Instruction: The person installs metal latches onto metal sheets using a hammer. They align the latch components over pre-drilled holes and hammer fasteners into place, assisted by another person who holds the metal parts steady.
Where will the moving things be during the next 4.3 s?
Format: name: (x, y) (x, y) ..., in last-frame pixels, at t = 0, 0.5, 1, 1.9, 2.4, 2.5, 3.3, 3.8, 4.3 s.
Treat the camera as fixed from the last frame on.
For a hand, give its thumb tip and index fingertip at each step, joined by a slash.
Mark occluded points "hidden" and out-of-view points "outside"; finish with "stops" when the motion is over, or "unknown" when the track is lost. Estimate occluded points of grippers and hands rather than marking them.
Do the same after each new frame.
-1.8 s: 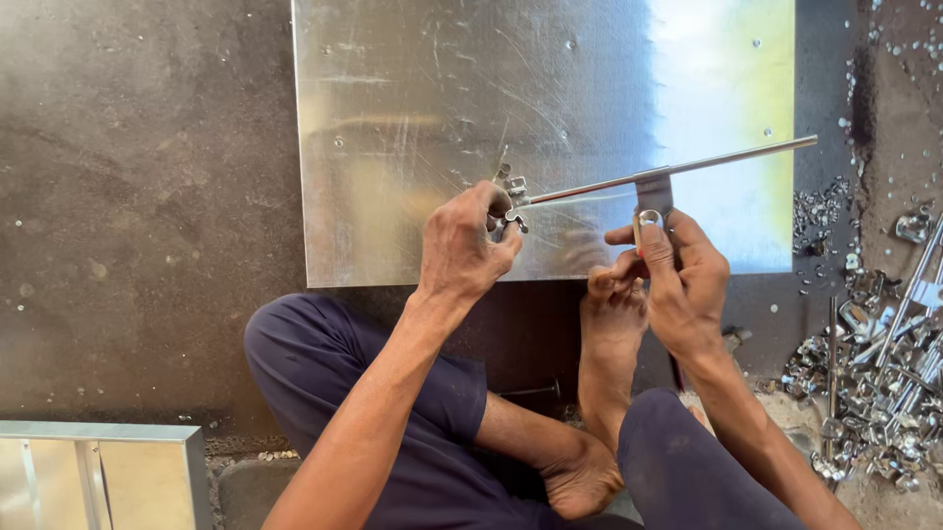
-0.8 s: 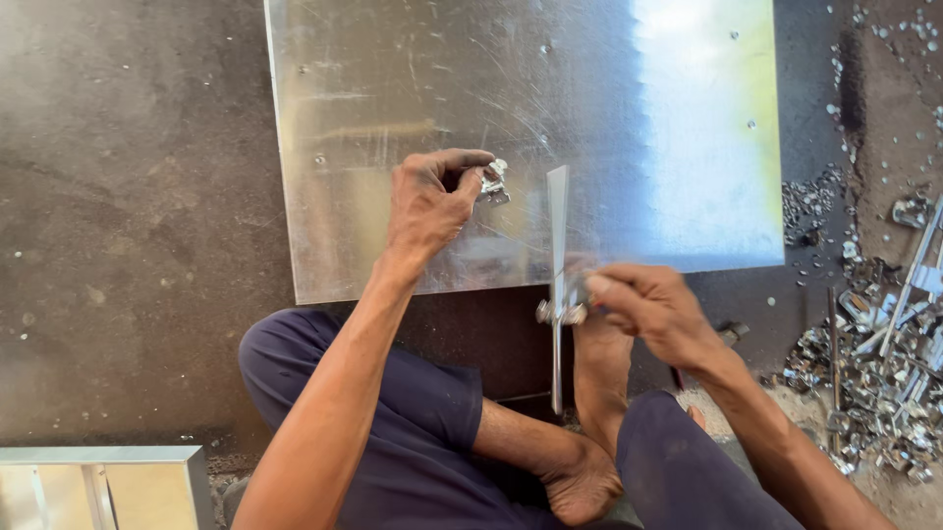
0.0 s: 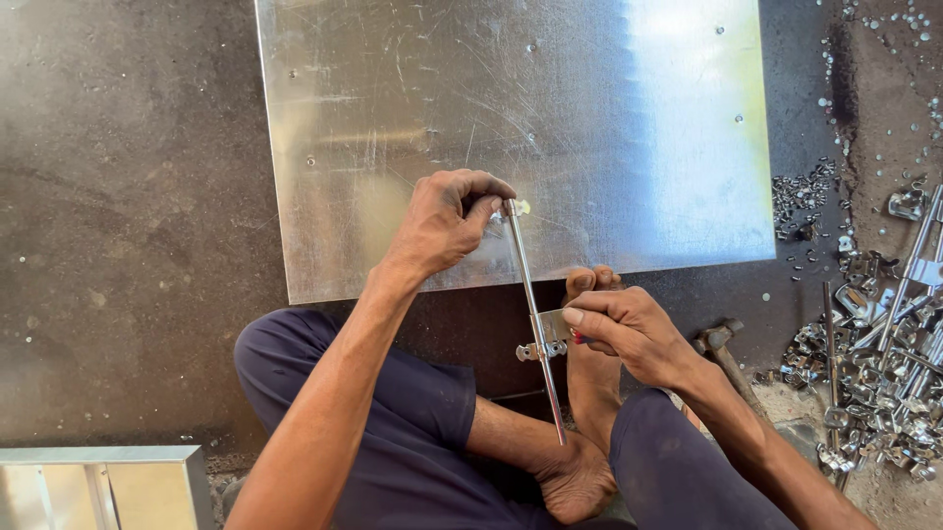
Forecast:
sliding latch bolt with hasp handle: (536, 321) (585, 212) (563, 213) (538, 232) (543, 236) (546, 240) (549, 229) (537, 231) (534, 232)
small metal guide bracket: (541, 350) (593, 193) (578, 204) (529, 218) (537, 222) (537, 214) (539, 152) (513, 157) (505, 160)
small metal guide bracket: (510, 211) (487, 182) (536, 224) (544, 254) stops
dark red marker pen: (669, 372) (669, 372) (669, 372) (669, 372) (669, 372) (669, 372) (683, 357) (550, 260) (536, 263)
left hand: (498, 198)/(509, 191) (489, 187)/(490, 172) (547, 268)/(553, 253) (528, 270)/(524, 250) (547, 212)/(521, 195) (542, 198)/(524, 181) (548, 253)/(539, 118) (538, 245)/(535, 127) (538, 246)/(534, 129)
right hand: (575, 314)/(586, 344) (627, 246)/(595, 243) (586, 253)/(561, 236) (594, 251)/(559, 221) (587, 257)/(563, 223) (584, 260)/(564, 224) (689, 365)/(703, 342) (571, 258)/(573, 242) (559, 269)/(560, 251)

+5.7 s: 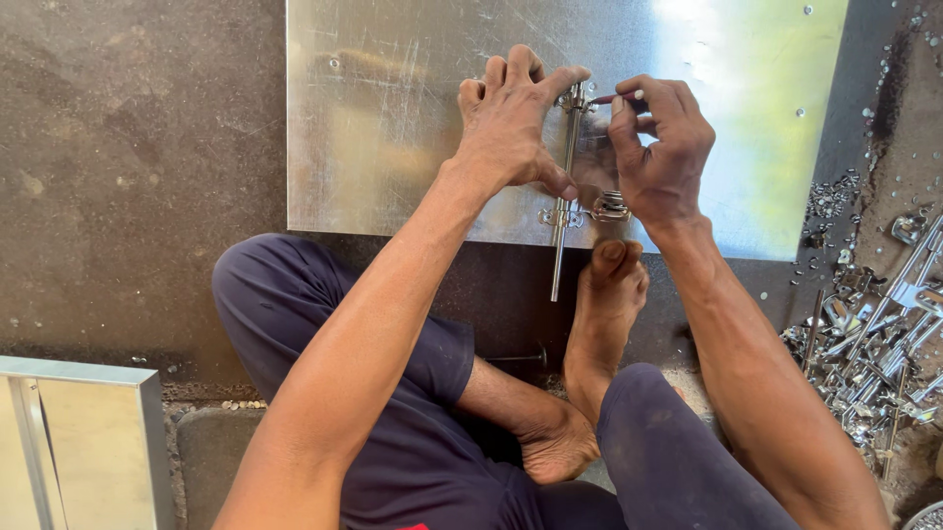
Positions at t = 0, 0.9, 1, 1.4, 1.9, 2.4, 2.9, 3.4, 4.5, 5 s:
large shiny sheet metal panel: (557, 118) (557, 118) (557, 118) (557, 118) (557, 118) (557, 118) (557, 118) (557, 118) (568, 99) (619, 95)
sliding latch bolt with hasp handle: (566, 193) (563, 193) (566, 193) (574, 190) (603, 198) (578, 181) (580, 185) (581, 184) (524, 302) (524, 302)
small metal guide bracket: (578, 102) (567, 99) (572, 98) (591, 99) (617, 96) (617, 96) (617, 96) (617, 96) (617, 96) hidden
dark red marker pen: (613, 99) (591, 94) (592, 92) (662, 229) (615, 209) (647, 219) (658, 218) (707, 228) (698, 277) (698, 277)
small metal latch staple: hidden hidden hidden hidden hidden (618, 195) (618, 198) (705, 264) stops
left hand: (565, 210)/(588, 76) (566, 206)/(587, 79) (563, 207)/(586, 81) (572, 210)/(592, 66) (581, 140)/(578, 136) (609, 217)/(619, 189) (613, 224)/(615, 192) (608, 233)/(617, 168) (441, 225)/(465, 235) (469, 204)/(485, 219)
right hand: (616, 99)/(618, 87) (583, 101)/(585, 87) (585, 103)/(587, 89) (675, 212)/(656, 209) (628, 233)/(609, 205) (649, 229)/(660, 214) (651, 221)/(655, 211) (693, 227)/(700, 212) (730, 270)/(738, 272) (810, 223)/(801, 233)

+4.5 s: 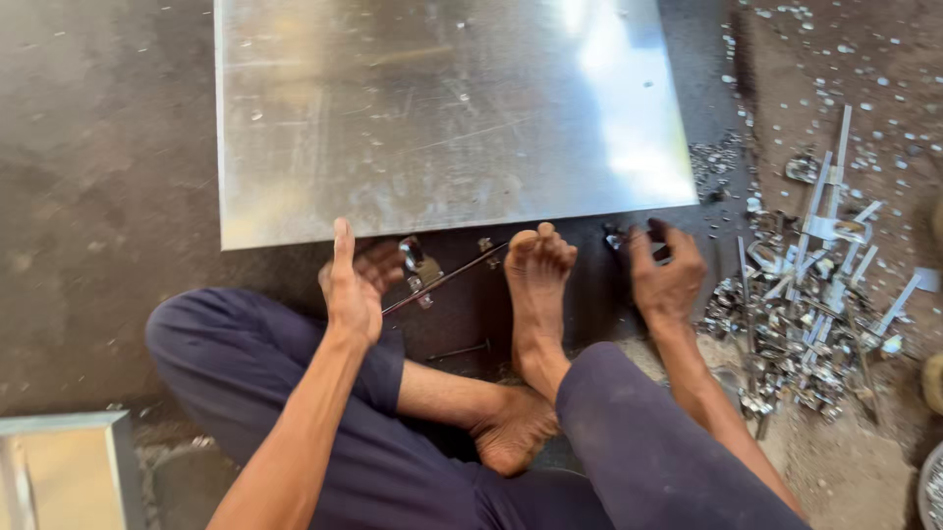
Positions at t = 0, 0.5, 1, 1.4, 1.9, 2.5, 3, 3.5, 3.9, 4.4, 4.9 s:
large shiny sheet metal panel: (446, 110) (464, 93) (473, 119) (472, 137) stops
wooden-handled hammer: (658, 305) (658, 305) (658, 305) (658, 305) (658, 325) (649, 321) (634, 321) (548, 259) (568, 254) (605, 255) (569, 249)
flat-headed steel punch: (460, 350) (460, 350) (460, 350) (460, 350) (446, 296) (464, 321) (453, 321) (399, 205) (461, 198) (473, 192) (482, 198)
left hand: (359, 232)/(388, 241) (366, 202)/(390, 216) (383, 236)/(398, 241) (386, 244)/(401, 248) (443, 310)/(440, 298) (469, 330)/(463, 309) (467, 329)/(466, 312) (404, 211)/(406, 193) (474, 201)/(473, 186) (479, 201)/(478, 179) (483, 202)/(485, 190)
right hand: (634, 233)/(645, 234) (673, 173)/(672, 184) (656, 204)/(656, 205) (654, 209)/(654, 216) (658, 350)/(684, 343) (661, 369)/(660, 350) (656, 373)/(660, 351) (577, 305)/(577, 283) (596, 304)/(592, 286) (620, 303)/(614, 275) (617, 305)/(613, 288)

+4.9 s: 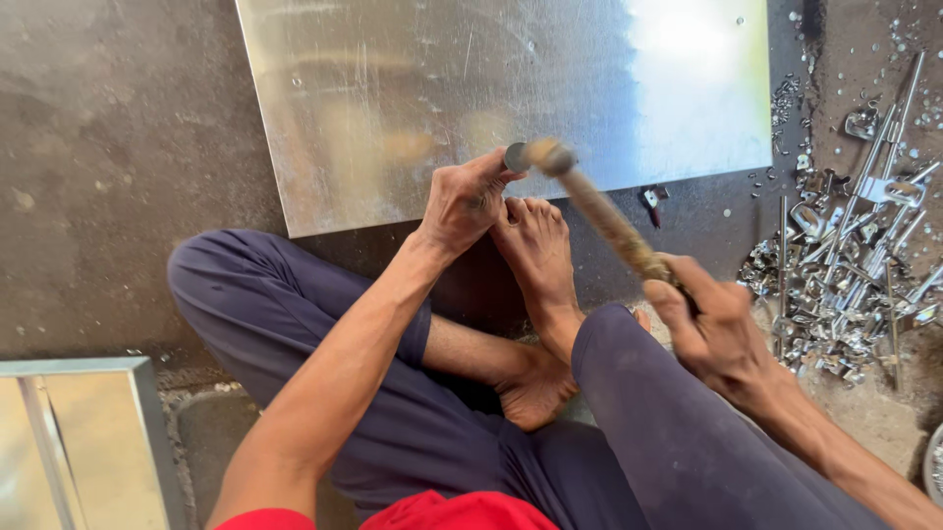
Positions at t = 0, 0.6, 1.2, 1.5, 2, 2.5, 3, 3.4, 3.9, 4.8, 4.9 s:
wooden-handled hammer: (607, 221) (666, 231) (623, 222) (628, 211) (872, 184) (698, 205) (787, 219) (759, 236) (806, 96) (567, 149) (603, 109)
flat-headed steel punch: (514, 163) (530, 158) (534, 158) (542, 111) (567, 126) (561, 133) (582, 151) (579, 140) (258, 142) (490, 75) (500, 69)
left hand: (514, 168)/(517, 154) (535, 169)/(535, 151) (527, 166)/(535, 147) (546, 116)/(557, 97) (566, 137)/(569, 120) (561, 133)/(575, 118) (579, 162)/(584, 146) (574, 147)/(586, 136) (247, 131)/(225, 116) (496, 77)/(496, 58) (500, 84)/(499, 65)
right hand: (660, 285)/(656, 266) (694, 308)/(683, 281) (675, 299)/(665, 273) (653, 271)/(647, 271) (779, 280)/(757, 255) (707, 279)/(695, 268) (764, 317)/(741, 297) (725, 304)/(709, 292) (715, 147)/(764, 141) (595, 217)/(597, 199) (625, 201)/(621, 185)

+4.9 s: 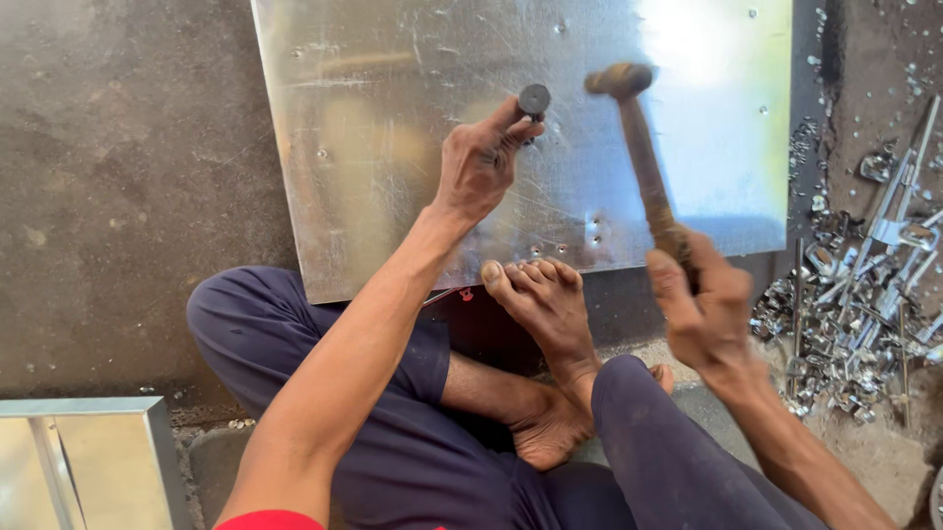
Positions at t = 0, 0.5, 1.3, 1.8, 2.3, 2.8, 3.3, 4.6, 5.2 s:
large shiny sheet metal panel: (530, 137) (530, 137) (530, 137) (530, 137) (552, 140) (525, 128) stops
sliding latch bolt with hasp handle: (449, 293) (449, 293) (449, 293) (449, 293) (449, 293) (449, 293) (482, 297) (467, 306) (467, 306)
small metal guide bracket: hidden hidden hidden hidden hidden hidden (455, 305) (470, 298) (533, 276)
wooden-handled hammer: (650, 177) (762, 171) (652, 193) (691, 357) (672, 371) stops
flat-headed steel punch: (532, 115) (529, 113) (566, 119) (459, 208) (509, 371) stops
left hand: (531, 128)/(531, 110) (535, 130)/(535, 114) (559, 129)/(565, 113) (480, 204)/(486, 193) (462, 295)/(461, 271) (488, 355)/(490, 295) (451, 317)/(447, 287) (466, 316)/(454, 266) (526, 309)/(531, 285)
right hand: (660, 255)/(654, 236) (697, 263)/(686, 241) (690, 267)/(688, 255) (704, 391)/(710, 361) (685, 271)/(674, 255) (800, 273)/(805, 257) (801, 257)/(810, 251) (591, 315)/(589, 306) (546, 309)/(548, 292)

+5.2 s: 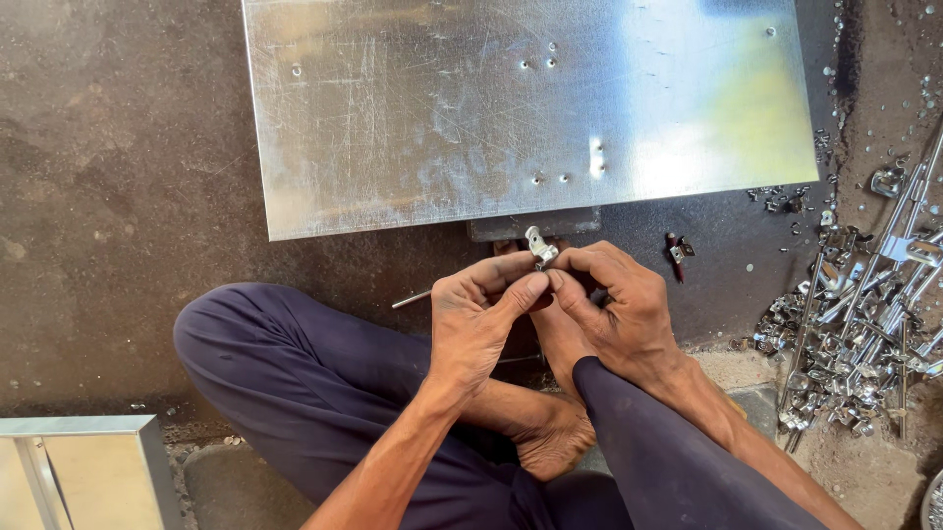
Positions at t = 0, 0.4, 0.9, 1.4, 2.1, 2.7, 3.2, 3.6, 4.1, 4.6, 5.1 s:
large shiny sheet metal panel: (530, 103) (530, 103) (530, 103) (530, 103) outside (449, 20) outside outside (463, 58) (472, 84) (473, 99)
small metal guide bracket: (541, 247) (557, 270) (564, 194) (557, 173) hidden hidden hidden hidden hidden hidden hidden
wooden-handled hammer: (675, 354) (675, 354) (675, 354) (675, 354) (675, 354) (675, 354) (675, 354) (675, 354) (675, 354) (643, 336) (605, 257)
dark steel anvil block: (533, 225) (533, 225) (533, 225) (533, 225) (533, 225) (539, 213) (543, 203) (521, 149) hidden hidden hidden
left hand: (534, 279)/(539, 257) (539, 290)/(545, 269) (545, 193)/(545, 184) (544, 172)/(531, 157) (682, 355)/(682, 243) (447, 206)/(454, 219) (494, 110)/(504, 109) (463, 72)/(457, 84) (505, 244)/(507, 243) (492, 234)/(494, 226) (497, 234)/(498, 219)
right hand: (554, 281)/(555, 264) (580, 272)/(577, 255) (588, 190)/(589, 182) (571, 168)/(569, 142) (855, 82)/(926, 73) (579, 197)/(546, 189) (526, 234)/(558, 161) (510, 128)/(559, 135) (639, 203)/(651, 198) (548, 264)/(581, 236) (637, 338)/(621, 334)

